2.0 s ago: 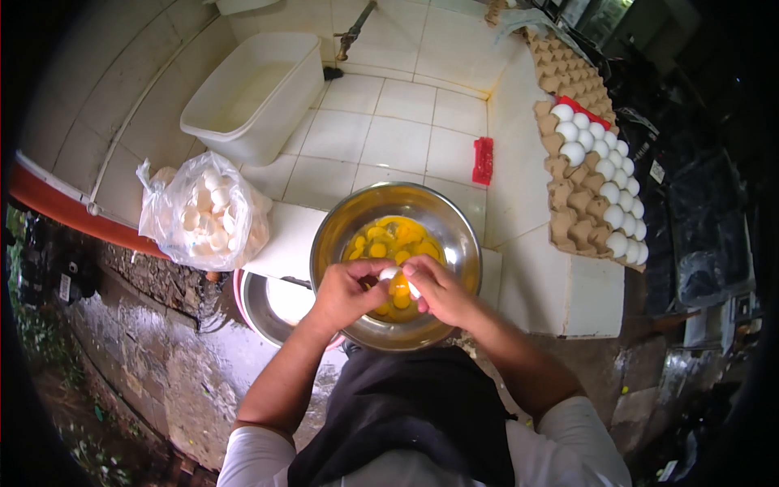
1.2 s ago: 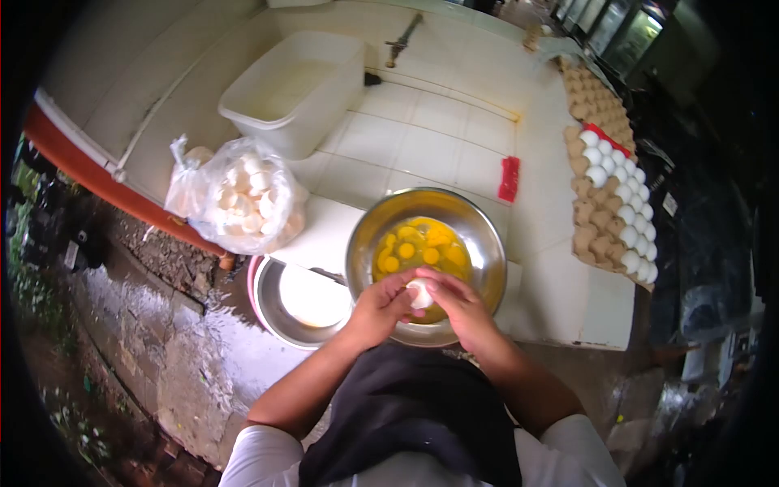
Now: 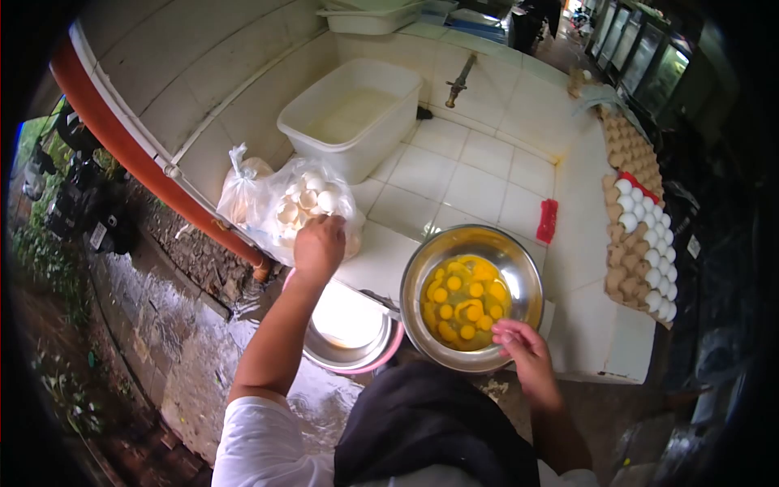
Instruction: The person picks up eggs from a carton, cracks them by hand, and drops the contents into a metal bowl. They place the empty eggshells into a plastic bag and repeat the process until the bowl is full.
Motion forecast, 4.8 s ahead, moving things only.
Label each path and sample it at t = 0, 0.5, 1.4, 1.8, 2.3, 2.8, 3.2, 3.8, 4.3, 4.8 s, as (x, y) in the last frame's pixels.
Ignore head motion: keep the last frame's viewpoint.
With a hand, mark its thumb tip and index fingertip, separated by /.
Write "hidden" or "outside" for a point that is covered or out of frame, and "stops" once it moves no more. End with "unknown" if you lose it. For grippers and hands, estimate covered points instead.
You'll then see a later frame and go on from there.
white egg: (628, 222) (628, 222) (669, 250) (662, 369) (636, 378) (513, 341) (498, 335) (496, 308) (486, 330) (315, 231)
left hand: (343, 225)/(337, 218) (320, 268)/(315, 261) (357, 314)/(356, 311) (405, 286)/(404, 280) (412, 296)/(413, 289) (499, 353)/(504, 324) (496, 345)/(502, 322) (483, 310)/(485, 294) (477, 331)/(484, 325) (305, 232)/(312, 228)
right hand: (505, 333)/(500, 322) (562, 354)/(562, 334) (681, 243)/(664, 241) (658, 370)/(664, 356) (626, 381)/(648, 371) (537, 331)/(509, 327) (514, 324)/(494, 323) (512, 312)/(506, 307) (495, 337)/(500, 305) (474, 352)/(485, 313)

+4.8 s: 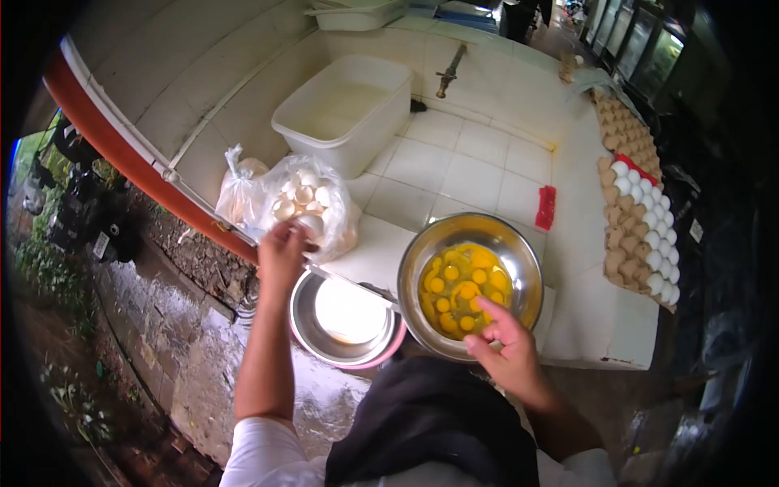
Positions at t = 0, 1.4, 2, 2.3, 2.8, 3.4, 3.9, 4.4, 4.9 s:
white egg: (635, 192) (634, 193) (661, 195) (682, 311) (636, 364) (632, 359) (639, 360) (515, 319) (482, 313)
left hand: (300, 226)/(306, 223) (310, 321)/(292, 305) (387, 377)/(373, 364) (380, 363)/(368, 355) (392, 364)/(389, 345) (400, 374)/(390, 360) (401, 374)/(392, 359) (448, 352)/(451, 337) (485, 322)/(480, 302)
right hand: (470, 340)/(480, 299) (641, 200)/(634, 178) (659, 197)/(671, 180) (694, 311)/(679, 298) (629, 367)/(649, 357) (626, 364)/(643, 349) (632, 363)/(652, 349) (540, 306)/(510, 304) (499, 297)/(480, 305)

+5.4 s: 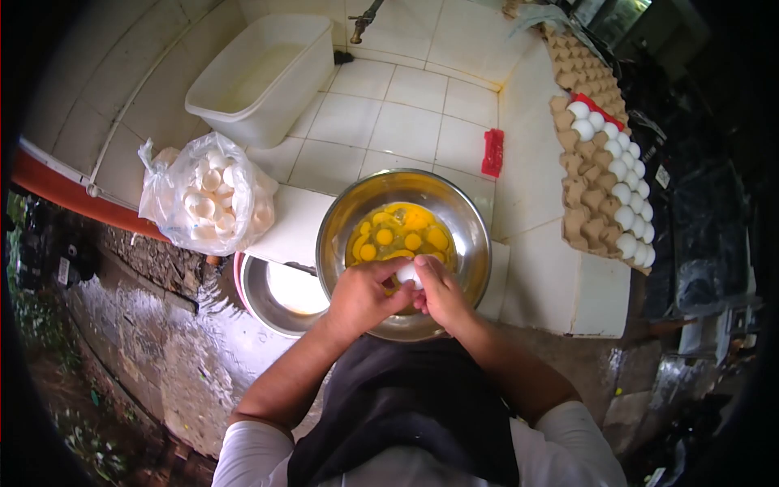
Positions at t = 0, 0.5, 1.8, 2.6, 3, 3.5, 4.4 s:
white egg: (410, 276) (446, 252) (193, 191) hidden hidden hidden hidden
white egg: (583, 129) (583, 129) (583, 129) (583, 129) (583, 129) (583, 129) (663, 286)
left hand: (406, 283)/(408, 257) (363, 259)/(360, 234) (201, 190)/(184, 168) (220, 214)/(215, 210) (212, 231)/(210, 229) (237, 276)/(219, 258) (341, 374)/(340, 351)
right hand: (421, 255)/(407, 267) (434, 259)/(454, 235) (385, 305)/(374, 299) (410, 316)/(399, 307) (430, 327)/(417, 316) (604, 148)/(606, 125) (680, 290)/(661, 276)

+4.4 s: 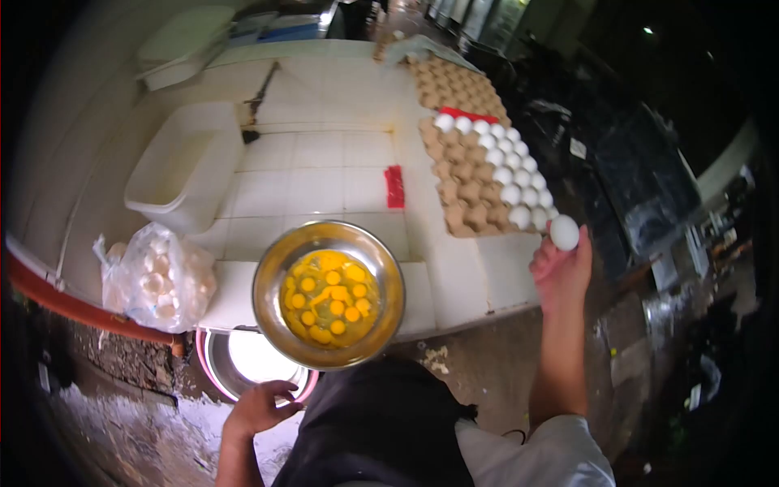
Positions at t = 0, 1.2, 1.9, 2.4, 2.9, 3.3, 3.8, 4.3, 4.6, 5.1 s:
white egg: (564, 233) (355, 321) (340, 310) (337, 307) (331, 302) (301, 300) (137, 273) hidden hidden hidden
left hand: (300, 407)/(294, 389) (339, 341)/(334, 316) (335, 318)/(331, 302) (331, 314)/(330, 295) (323, 314)/(324, 288) (291, 310)/(292, 288) (134, 279)/(132, 277) (163, 281)/(159, 263) (172, 310)/(164, 294) (277, 395)/(270, 385)
right hand: (583, 228)/(556, 225) (367, 303)/(345, 312) (346, 290)/(336, 306) (340, 289)/(336, 303) (332, 286)/(333, 292) (351, 279)/(343, 282) (361, 318)/(356, 317) (366, 333)/(362, 320) (457, 194)/(454, 176) (467, 130)/(457, 114)

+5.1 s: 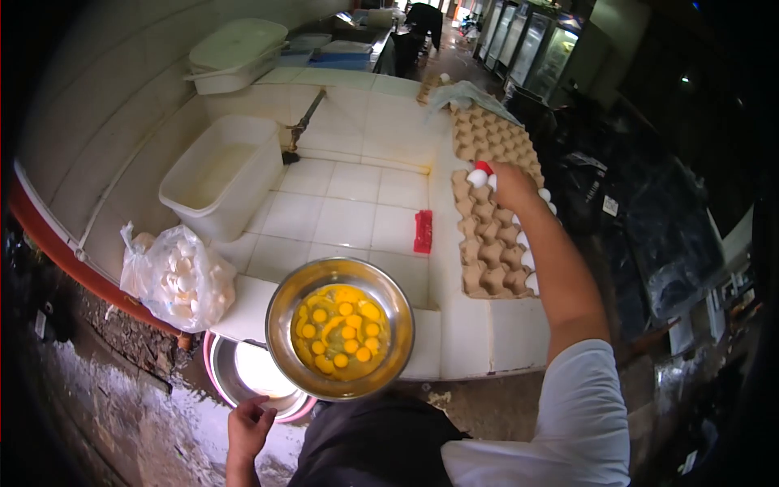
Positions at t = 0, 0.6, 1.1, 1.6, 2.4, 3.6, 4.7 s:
white egg: (494, 181) (580, 238) (548, 371) (458, 365) (350, 350) (341, 341) (174, 271)
left hand: (272, 411)/(267, 400) (291, 404)/(290, 381) (327, 403)/(338, 385) (326, 399)/(330, 377) (348, 361)/(347, 342) (333, 347)/(336, 331) (174, 281)/(163, 261)
right hand: (498, 187)/(490, 170) (596, 229)/(570, 229) (538, 377)/(561, 360) (480, 364)/(461, 346) (361, 336)/(351, 344) (346, 326)/(342, 337) (351, 360)/(346, 351)

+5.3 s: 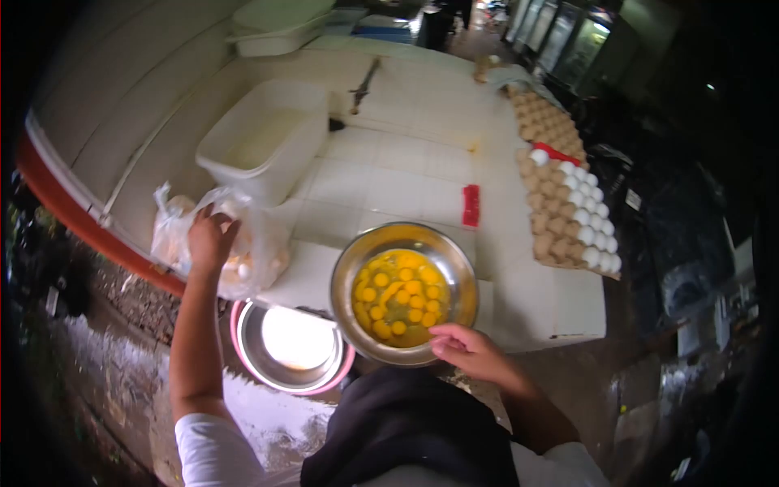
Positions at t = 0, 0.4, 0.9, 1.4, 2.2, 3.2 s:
white egg: (538, 157) (538, 157) (535, 157) (629, 230) (586, 329) (430, 316)
left hand: (235, 225)/(225, 213) (235, 294)/(229, 284) (323, 382)/(316, 373) (383, 361)/(380, 345) (409, 366)/(412, 351) (434, 325)/(426, 307)
right hand: (437, 347)/(432, 331) (555, 176)/(555, 162) (541, 163)/(535, 156) (645, 227)/(624, 224) (579, 335)/(598, 319) (443, 301)/(427, 309)

